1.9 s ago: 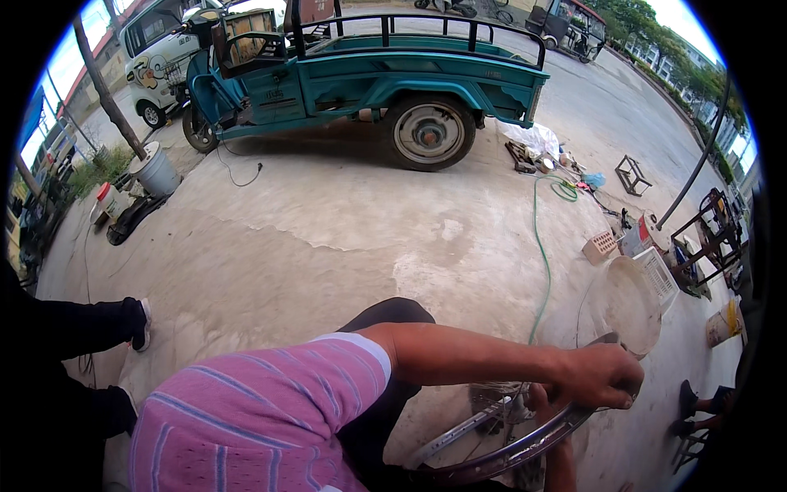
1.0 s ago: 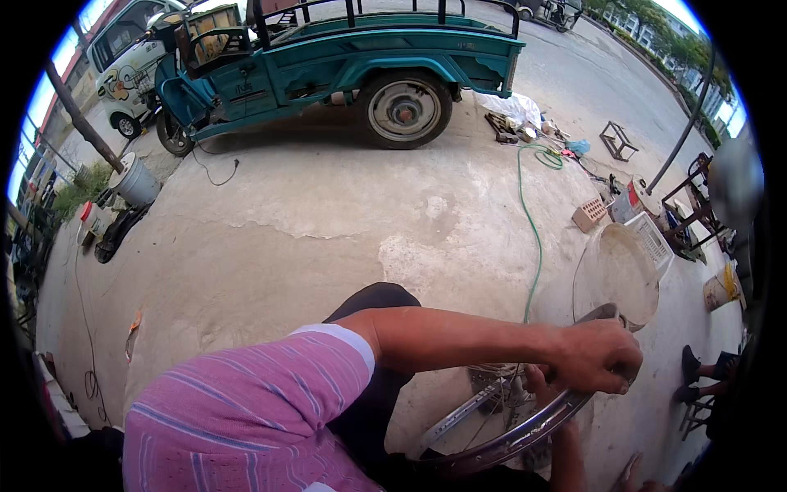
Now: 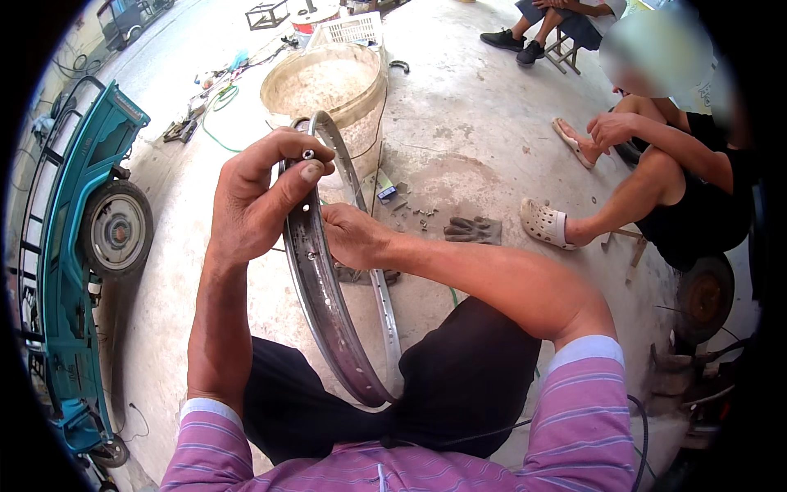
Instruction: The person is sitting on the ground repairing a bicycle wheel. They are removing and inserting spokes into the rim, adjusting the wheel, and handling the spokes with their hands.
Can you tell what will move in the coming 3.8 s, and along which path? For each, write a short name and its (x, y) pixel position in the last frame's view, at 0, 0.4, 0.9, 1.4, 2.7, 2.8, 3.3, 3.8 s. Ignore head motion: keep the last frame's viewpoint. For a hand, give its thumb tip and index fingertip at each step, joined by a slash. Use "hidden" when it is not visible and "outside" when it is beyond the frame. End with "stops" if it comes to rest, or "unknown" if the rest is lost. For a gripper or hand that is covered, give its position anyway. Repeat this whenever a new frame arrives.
silver metal wheel rim: (342, 258) (358, 266) (361, 252) (379, 249) (335, 278) (335, 278) (319, 270) (314, 264)
wheel hub with spokes: (357, 261) (361, 262) (380, 251) (355, 245) hidden hidden (356, 259) (355, 260)
small metal spoke nipple: (307, 154) (375, 133) (280, 93) (300, 153) (331, 238) (331, 236) (315, 214) (292, 196)
left hand: (320, 166)/(328, 154) (378, 148)/(375, 136) (296, 105)/(307, 102) (303, 163)/(319, 155) (332, 256)/(340, 233) (327, 253)/(336, 234) (315, 229)/(318, 208) (293, 211)/(290, 193)
right hand: (301, 212)/(314, 245) (305, 211)/(320, 243) (333, 202)/(338, 231) (347, 183)/(353, 207) (325, 201)/(323, 225) (322, 203)/(323, 226) (317, 205)/(331, 233) (309, 202)/(331, 235)

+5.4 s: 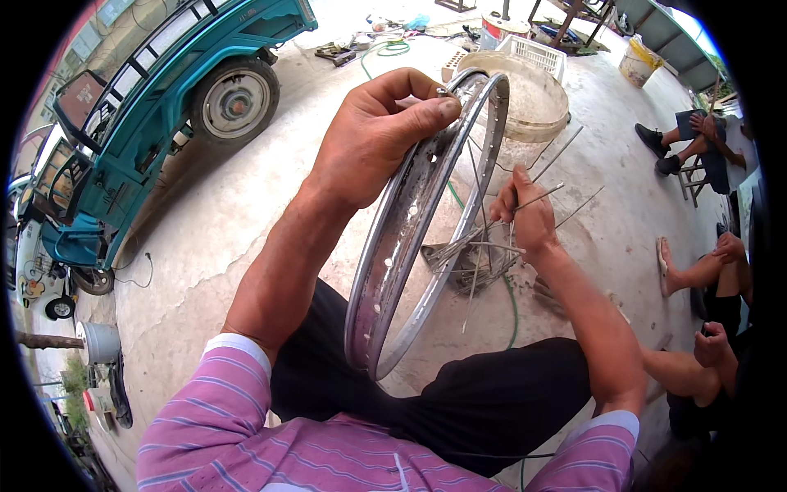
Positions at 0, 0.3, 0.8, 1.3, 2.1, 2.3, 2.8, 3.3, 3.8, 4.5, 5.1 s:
silver metal wheel rim: (424, 224) (420, 219) (423, 210) (459, 209) (432, 154) (438, 154) (479, 155) (480, 158) (471, 153) stops
wheel hub with spokes: (480, 256) (526, 238) (549, 274) (560, 275) (555, 279) (551, 286) (563, 291) (584, 287) (577, 288) (568, 292) (537, 307)
small metal spoke nipple: (443, 92) (455, 129) (450, 115) (483, 134) hidden hidden hidden hidden (501, 117) hidden hidden
left hand: (452, 106)/(451, 111) (461, 144)/(456, 145) (457, 129)/(452, 132) (491, 145)/(481, 147) (404, 49)/(401, 53) (423, 45)/(417, 47) (513, 69)/(506, 67) (487, 72)/(483, 70) (504, 126)/(503, 122) (513, 241)/(514, 240) (564, 283)/(582, 276)
right hand: (520, 165)/(512, 207) (589, 156)/(573, 196) (602, 187)/(587, 221) (599, 197)/(587, 234) (581, 204)/(576, 243) (574, 213)/(570, 252) (582, 220)/(576, 257) (630, 220)/(618, 252) (622, 221)/(610, 253) (587, 220)/(582, 256) (532, 260)/(536, 285)

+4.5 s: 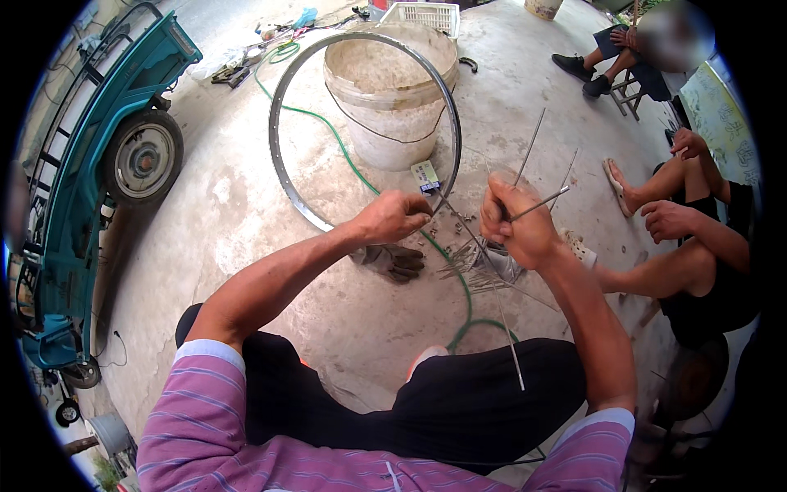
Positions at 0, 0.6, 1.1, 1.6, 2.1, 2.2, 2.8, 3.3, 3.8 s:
wheel hub with spokes: (494, 262) (439, 305) (404, 313) (355, 316) (331, 311) (336, 299) (292, 283) (236, 259) (236, 219)
left hand: (426, 218)/(428, 215) (457, 275)/(486, 254) (501, 309)/(480, 301) (513, 265)/(490, 256) (481, 237)/(469, 239) (481, 214)/(462, 228) (292, 70)/(365, 151) (194, 11)/(272, 69) outside/(293, 29)
right hand: (496, 173)/(500, 216) (420, 250)/(441, 274) (431, 277)/(422, 280) (429, 247)/(350, 257) (490, 192)/(339, 229) (479, 189)/(357, 204) (410, 283)/(373, 279) (467, 172)/(441, 178) (409, 211)/(393, 219)

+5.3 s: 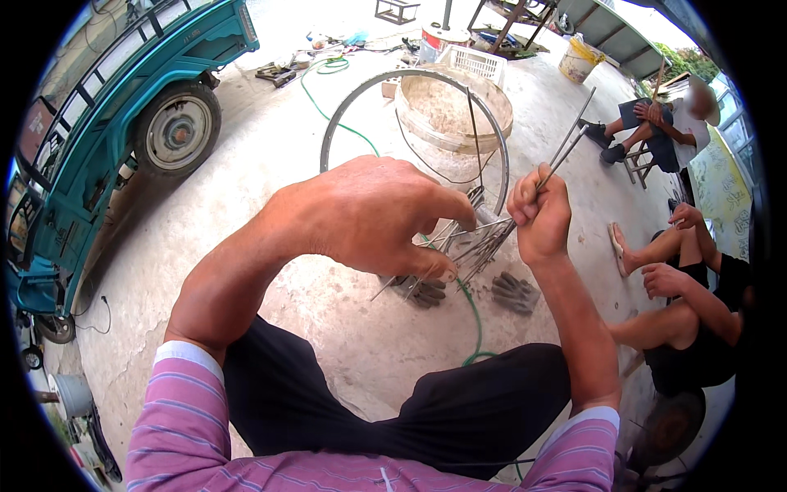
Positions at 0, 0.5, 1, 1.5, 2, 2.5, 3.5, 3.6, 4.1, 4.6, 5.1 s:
wheel hub with spokes: (473, 228) (474, 242) (486, 242) (478, 255) (465, 257) (455, 263) (455, 250) (455, 250) (453, 249) (462, 259) (454, 267)
left hand: (438, 268)/(456, 224) (518, 207)/(501, 106) (443, 306)/(448, 289) (474, 177)/(488, 183) (498, 193)/(504, 178) (499, 183)/(497, 193) (425, 290)/(425, 279) (425, 288)/(426, 277) (413, 278)/(413, 265) (439, 238)/(459, 203) (441, 240)/(474, 204)
right hand: (547, 166)/(536, 198) (531, 184)/(528, 221) (536, 188)/(531, 224) (513, 200)/(511, 236) (513, 199)/(512, 241) (503, 201)/(504, 244) (511, 183)/(509, 220) (512, 183)/(511, 219) (499, 184)/(499, 213) (502, 190)/(502, 223) (481, 210)/(483, 252)

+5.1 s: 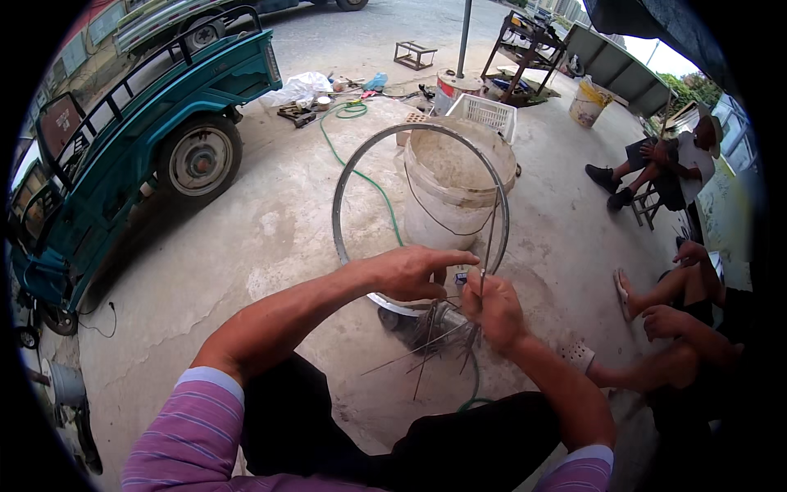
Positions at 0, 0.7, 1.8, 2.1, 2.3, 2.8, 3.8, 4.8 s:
wheel hub with spokes: (450, 320) (456, 333) (461, 336) (467, 338) (459, 338) (456, 338) (458, 348) (454, 339)
left hand: (441, 294)/(475, 261) (451, 316)/(452, 303) (423, 256)/(424, 255) (248, 113)/(299, 118) (221, 116)/(276, 115) (205, 117)/(250, 103) (257, 102)/(318, 105) (434, 409)/(489, 316)
right hand: (479, 268)/(478, 307) (467, 285)/(473, 325) (488, 288)/(490, 323) (486, 288)/(489, 324) (475, 286)/(478, 324) (463, 286)/(473, 324) (452, 304)/(468, 339) (449, 299)/(464, 334)

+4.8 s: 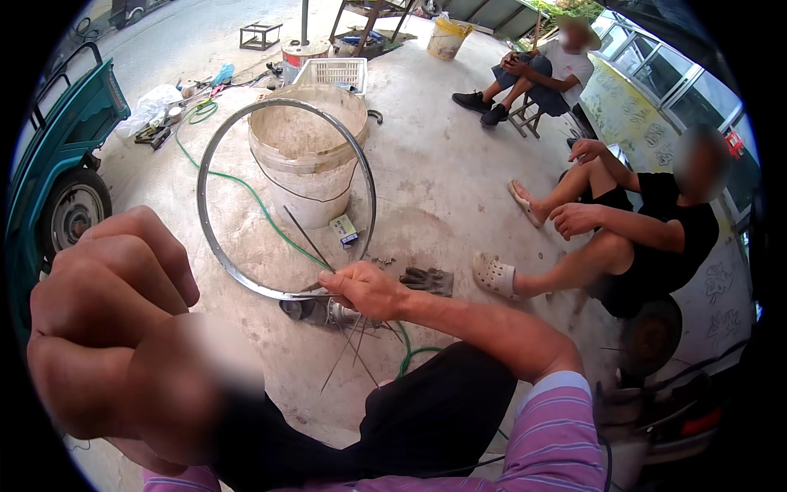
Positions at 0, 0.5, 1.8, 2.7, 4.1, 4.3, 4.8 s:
silver metal wheel rim: (287, 199) (287, 199) (296, 204) (345, 239) (394, 253) stops
wheel hub with spokes: (344, 312) (341, 304) (370, 276) (409, 275) (396, 272) (387, 270) (385, 274)
left hand: (234, 461)/(224, 343) (241, 295)/(249, 237) (202, 201)/(202, 208) (367, 230)/(353, 216) (436, 303)/(424, 278) (429, 300)/(418, 277) (433, 309)/(422, 284)
right hand: (322, 274)/(353, 303) (325, 263)/(353, 294) (427, 209)/(436, 267) (423, 215)/(426, 246) (418, 219)/(417, 244) stops

